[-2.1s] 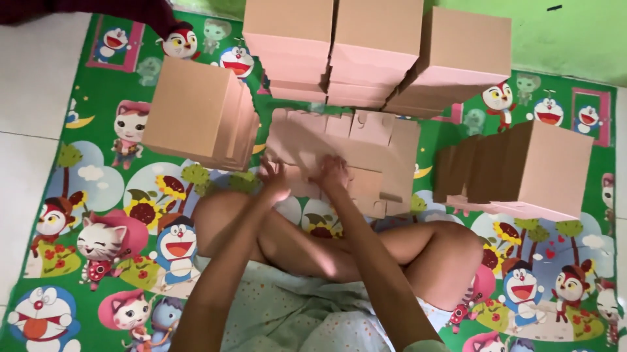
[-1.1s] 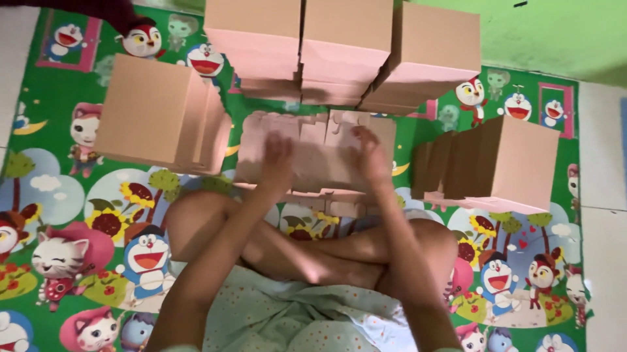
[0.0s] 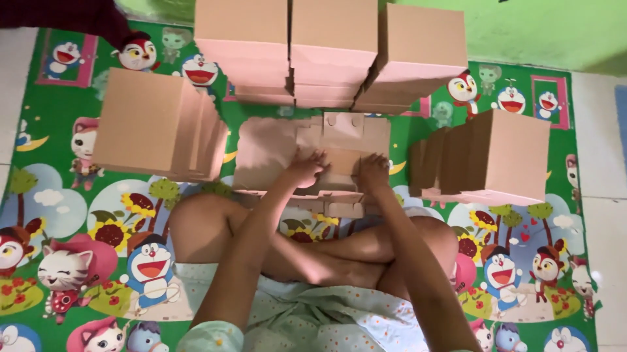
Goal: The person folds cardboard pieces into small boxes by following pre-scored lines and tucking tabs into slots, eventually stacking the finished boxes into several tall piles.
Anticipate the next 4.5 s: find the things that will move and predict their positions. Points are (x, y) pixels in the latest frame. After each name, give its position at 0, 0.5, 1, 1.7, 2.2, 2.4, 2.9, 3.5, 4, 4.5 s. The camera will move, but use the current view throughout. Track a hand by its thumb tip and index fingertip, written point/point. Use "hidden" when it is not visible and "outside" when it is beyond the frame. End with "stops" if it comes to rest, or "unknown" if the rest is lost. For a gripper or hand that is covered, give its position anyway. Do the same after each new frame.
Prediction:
die-cut cardboard box blank: (310, 162) (309, 163) (306, 167) (305, 168) (303, 173) (303, 173) (301, 176) (304, 172) (312, 175) (315, 175)
left hand: (317, 175)/(324, 170) (313, 176)/(331, 172) (305, 146)/(311, 135) (290, 144)/(292, 135) (291, 188)/(291, 164) (291, 190)/(287, 166) (291, 197)/(281, 163) (296, 198)/(281, 166) (260, 164)/(256, 139) (259, 190)/(251, 159)
right hand: (354, 172)/(374, 152) (340, 167)/(357, 152) (316, 192)/(321, 152) (319, 191)/(319, 154) (319, 193)/(319, 155) (320, 194)/(319, 156) (319, 199)/(320, 155) (310, 183)/(305, 150) (300, 203)/(287, 159) (304, 189)/(286, 155)

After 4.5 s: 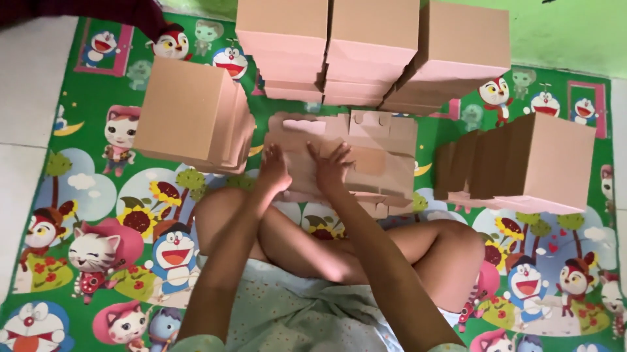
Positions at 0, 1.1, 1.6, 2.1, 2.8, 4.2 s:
die-cut cardboard box blank: (335, 161) (345, 178) (339, 172) (370, 187) (344, 213) (370, 195)
left hand: (281, 173)/(275, 143) (303, 160)/(302, 148) (401, 204)/(399, 207) (378, 208)/(364, 209) (352, 236)/(344, 220) (381, 247)/(383, 242)
right hand: (324, 174)/(309, 140) (358, 196)/(369, 185) (373, 199)/(377, 208) (413, 226)/(414, 228) (366, 240)/(369, 238) (377, 243)/(403, 218)

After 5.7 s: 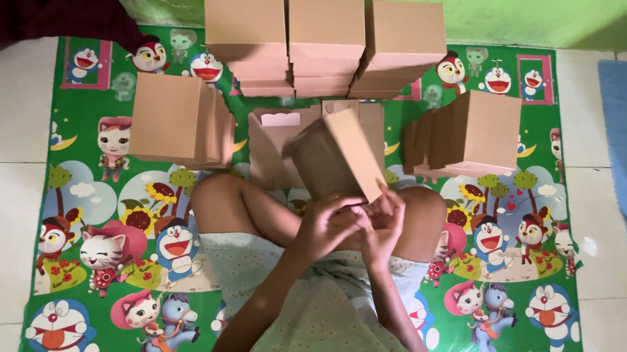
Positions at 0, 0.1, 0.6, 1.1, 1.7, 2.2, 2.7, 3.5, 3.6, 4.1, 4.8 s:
die-cut cardboard box blank: (335, 159) (343, 159) (326, 144) (314, 146) (299, 141) (301, 143) (301, 145) (301, 145) (302, 145) (298, 145) (302, 150)
left hand: (361, 211)/(365, 203) (362, 208)/(366, 204) (307, 189)/(307, 189) (338, 205)/(332, 203) (326, 189)/(321, 185) (324, 190)/(324, 184) (332, 193)/(328, 188) (328, 190)/(328, 185) (326, 189)/(327, 185) (323, 191)/(320, 189) (317, 181)/(321, 175)
right hand: (358, 211)/(386, 189) (364, 208)/(389, 190) (382, 172)/(391, 160) (330, 191)/(336, 186) (334, 184)/(337, 185) (328, 190)/(329, 189) (332, 191)/(333, 186) (332, 193)/(333, 186) (332, 193)/(333, 187) (321, 193)/(329, 184) (329, 192)/(332, 186)

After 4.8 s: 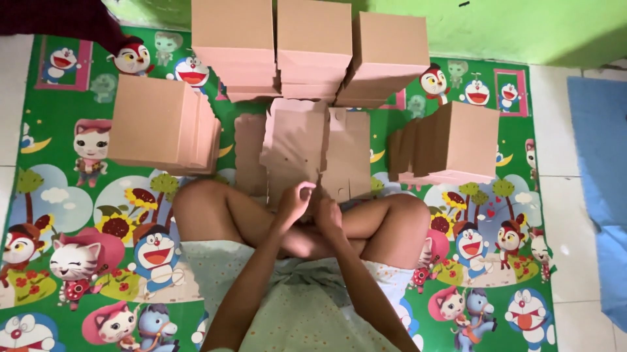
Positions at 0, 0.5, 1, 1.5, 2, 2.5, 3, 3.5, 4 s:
left hand: (310, 189)/(314, 183) (324, 147)/(317, 146) (321, 176)/(319, 173) (325, 176)/(322, 177) (317, 169)/(316, 163) (321, 167)/(315, 160) (322, 173)/(316, 166) (320, 167)/(318, 163) (312, 167)/(311, 165)
right hand: (321, 200)/(323, 194) (315, 203)/(323, 208) (323, 183)/(323, 178) (325, 174)/(326, 172) (324, 177)/(320, 165) (323, 183)/(318, 171) (325, 180)/(322, 168) (324, 182)/(320, 167) (319, 190)/(313, 168)

